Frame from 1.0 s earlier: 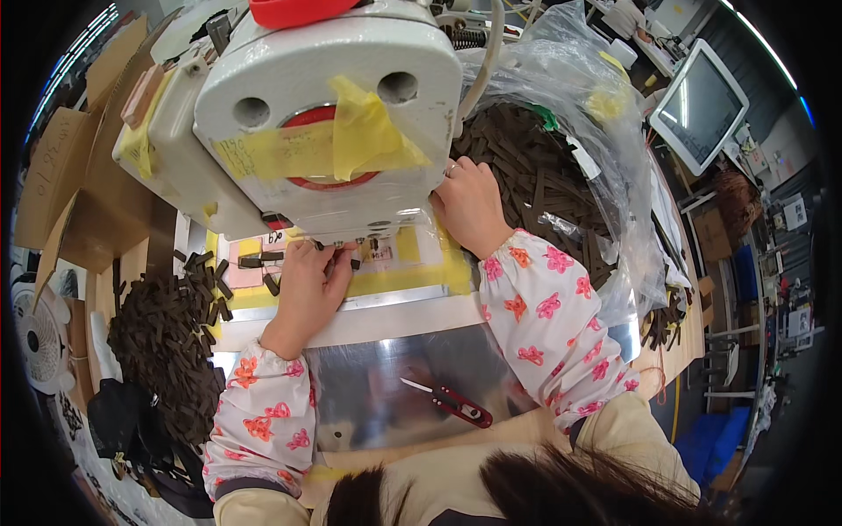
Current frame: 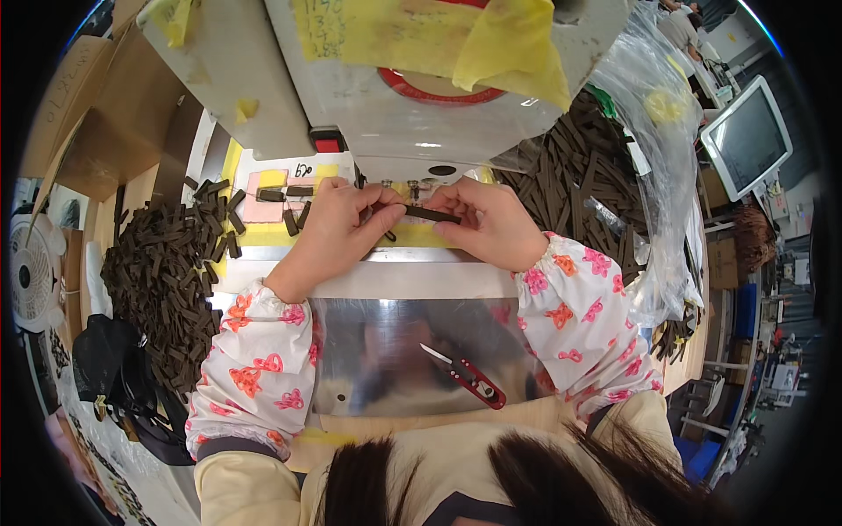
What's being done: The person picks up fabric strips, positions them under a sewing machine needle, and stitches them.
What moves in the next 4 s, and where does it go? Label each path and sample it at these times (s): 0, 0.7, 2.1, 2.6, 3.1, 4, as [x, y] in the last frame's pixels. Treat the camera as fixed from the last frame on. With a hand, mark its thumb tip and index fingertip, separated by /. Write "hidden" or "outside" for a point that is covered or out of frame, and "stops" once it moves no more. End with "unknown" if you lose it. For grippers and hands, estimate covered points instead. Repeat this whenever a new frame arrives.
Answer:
left hand: [401, 213]/[395, 211] [397, 213]/[390, 211] [361, 188]/[364, 182] [371, 195]/[379, 185] [373, 203]/[380, 195] [387, 207]/[383, 202]
right hand: [441, 228]/[432, 209] [447, 223]/[454, 207] [673, 324]/[676, 324] [605, 246]/[607, 237] [513, 173]/[520, 167] [445, 225]/[444, 222]

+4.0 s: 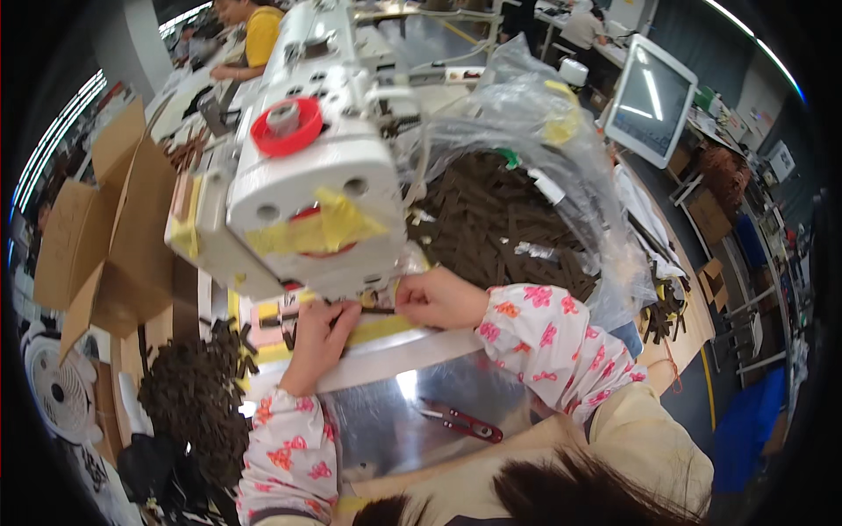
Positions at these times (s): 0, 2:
right hand: [402, 314]/[403, 311] [400, 307]/[388, 301]

